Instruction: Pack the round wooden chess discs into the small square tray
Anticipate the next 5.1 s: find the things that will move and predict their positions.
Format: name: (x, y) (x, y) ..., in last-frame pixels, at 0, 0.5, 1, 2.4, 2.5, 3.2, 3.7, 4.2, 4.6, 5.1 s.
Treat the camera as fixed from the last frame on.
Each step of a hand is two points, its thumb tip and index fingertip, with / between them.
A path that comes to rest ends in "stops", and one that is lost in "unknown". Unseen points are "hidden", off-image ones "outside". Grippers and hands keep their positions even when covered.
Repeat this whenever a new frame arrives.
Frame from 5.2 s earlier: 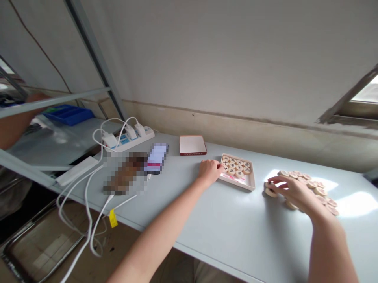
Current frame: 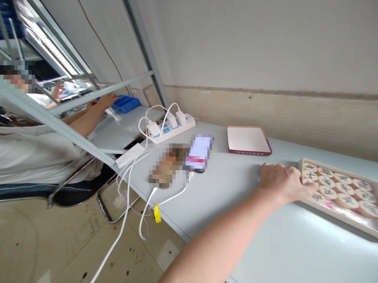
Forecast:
left hand: (320, 186)/(301, 187) (322, 187)/(300, 186) (330, 192)/(300, 186) (338, 202)/(296, 184) (340, 204)/(298, 186) (329, 193)/(299, 183) (364, 222)/(356, 207) (360, 221)/(360, 212) (361, 222)/(355, 211) (359, 220)/(353, 210)

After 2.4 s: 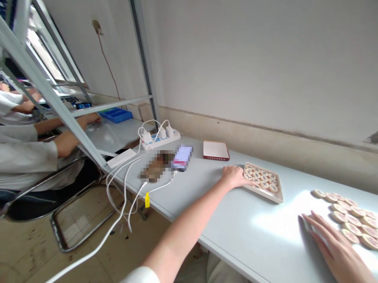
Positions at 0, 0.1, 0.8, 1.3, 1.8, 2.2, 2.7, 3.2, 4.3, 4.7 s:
round wooden chess disc: (307, 219) (307, 222) (280, 189) (280, 189) (277, 190) (276, 190) (275, 190) (274, 188) stops
left hand: (257, 184)/(241, 178) (258, 185)/(242, 179) (254, 180)/(243, 177) (265, 191)/(264, 185) (264, 191)/(265, 188) (264, 191)/(264, 188) stops
right hand: (311, 232)/(300, 218) (309, 229)/(296, 216) (274, 190)/(270, 186) (288, 188)/(278, 186) (278, 191)/(277, 197) (276, 190)/(277, 198) (276, 190)/(278, 199) (276, 186)/(274, 193) (271, 188)/(268, 187) (272, 191)/(267, 191)

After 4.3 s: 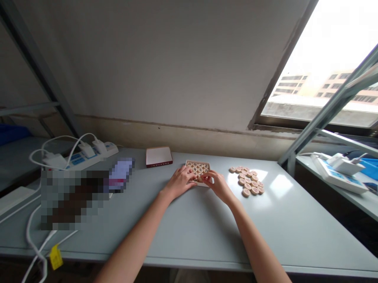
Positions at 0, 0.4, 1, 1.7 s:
round wooden chess disc: (232, 170) (232, 170) (231, 170) (209, 178)
right hand: (202, 178)/(200, 178) (203, 180)/(200, 181) (234, 172)/(230, 170) (207, 180)/(207, 178)

